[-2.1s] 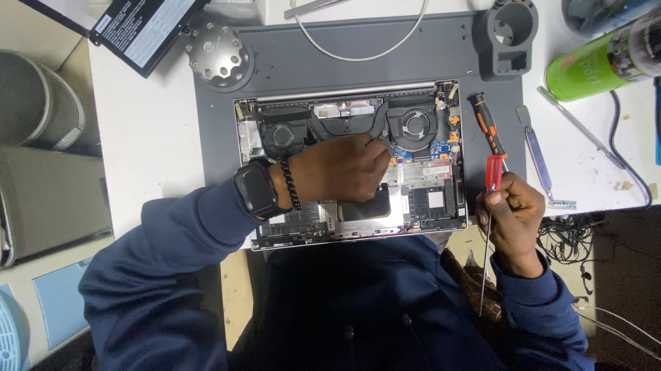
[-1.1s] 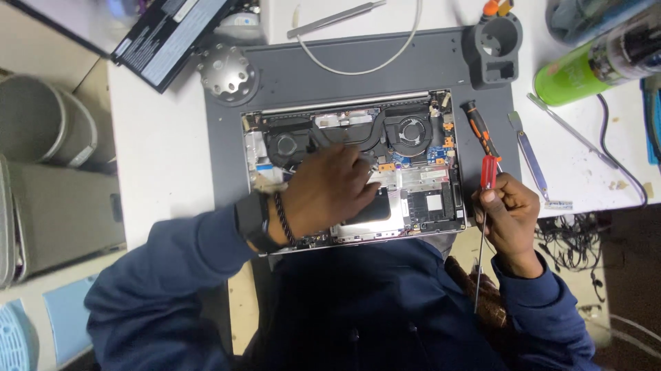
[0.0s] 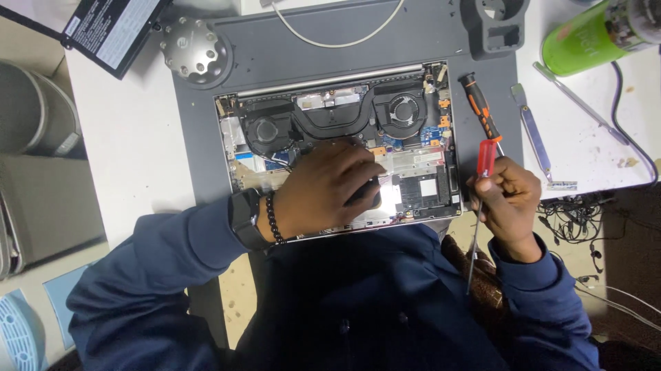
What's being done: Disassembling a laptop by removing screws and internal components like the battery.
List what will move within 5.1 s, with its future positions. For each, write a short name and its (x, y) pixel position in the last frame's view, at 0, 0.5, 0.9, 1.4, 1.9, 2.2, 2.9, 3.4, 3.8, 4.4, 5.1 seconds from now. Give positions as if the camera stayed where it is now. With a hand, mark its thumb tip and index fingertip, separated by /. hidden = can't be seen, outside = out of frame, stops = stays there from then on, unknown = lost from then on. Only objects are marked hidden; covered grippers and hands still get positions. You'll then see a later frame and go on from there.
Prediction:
red-handled screwdriver: (483, 177) (481, 179) (482, 182) (488, 181) (488, 176) (489, 174) (485, 187) (484, 187) (482, 181) (489, 169) (480, 161)
left hand: (380, 185)/(380, 172) (392, 155)/(381, 152) (387, 146)/(381, 151) (384, 137)/(378, 156) (339, 139)/(323, 135) (351, 158)/(353, 142) (400, 152)/(379, 160) (409, 161)/(387, 161) (396, 158)/(393, 168) (331, 155)/(338, 144) (278, 202)/(274, 185)
right hand: (481, 178)/(475, 187) (474, 181)/(473, 187) (475, 184)/(473, 190) (485, 184)/(478, 188) (486, 178)/(481, 185) (485, 175)/(480, 184) (483, 190)/(475, 191) (480, 191)/(473, 190) (477, 184)/(475, 188) (500, 170)/(469, 166) (479, 165)/(467, 168)

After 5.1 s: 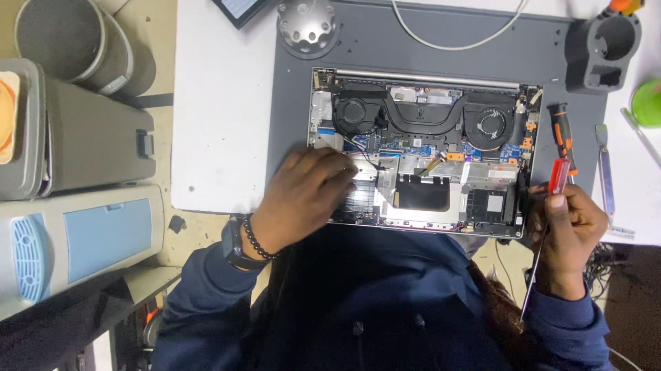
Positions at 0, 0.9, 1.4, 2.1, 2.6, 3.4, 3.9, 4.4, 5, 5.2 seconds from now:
red-handled screwdriver: (555, 193) (550, 206) (557, 206) (557, 206) (558, 209) (554, 206) stops
left hand: (353, 187)/(355, 169) (369, 153)/(372, 155) (374, 156)/(367, 176) (409, 202)/(386, 170) (398, 193)/(392, 155) (399, 196)/(395, 151) (402, 213)/(400, 164) (412, 211)/(400, 161) (398, 207)/(412, 186) (391, 208)/(410, 193)
right hand: (556, 196)/(536, 196) (549, 207)/(531, 202) (558, 209)/(535, 203) (558, 209)/(535, 203) (559, 213)/(536, 206) (556, 209)/(534, 199) stops

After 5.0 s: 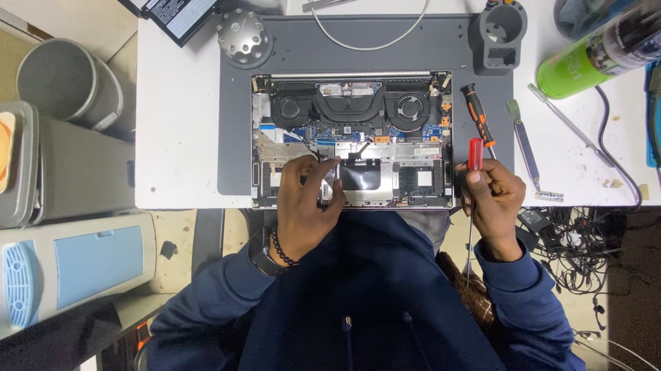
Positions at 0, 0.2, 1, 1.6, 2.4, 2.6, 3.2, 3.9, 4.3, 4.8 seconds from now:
left hand: (335, 183)/(339, 160) (328, 184)/(337, 165) (322, 177)/(330, 155) (335, 179)/(328, 146) (289, 157)/(295, 140) (307, 180)/(295, 170) (281, 171)/(289, 161) (276, 170)/(305, 151) (272, 172)/(301, 161) (265, 164)/(292, 159)

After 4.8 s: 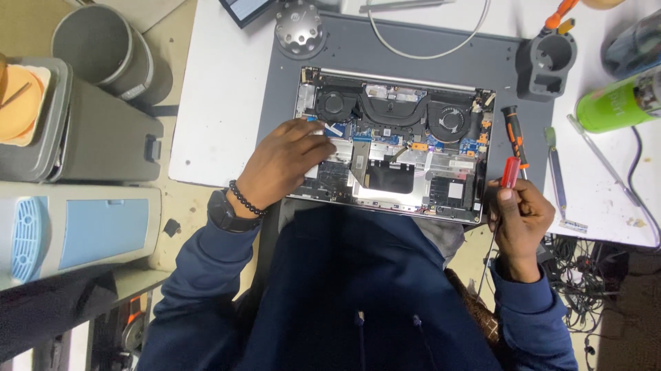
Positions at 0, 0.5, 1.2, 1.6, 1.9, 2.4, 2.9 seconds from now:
left hand: (303, 152)/(332, 150) (294, 146)/(324, 139) (317, 151)/(317, 139) (325, 136)/(324, 128) (330, 131)/(333, 129) (296, 119)/(301, 109) (321, 127)/(315, 119)
right hand: (504, 190)/(492, 187) (505, 190)/(493, 187) (507, 187)/(495, 186) (509, 186)/(497, 186) (511, 188)/(499, 187) (511, 183)/(501, 188) (514, 181)/(506, 188)

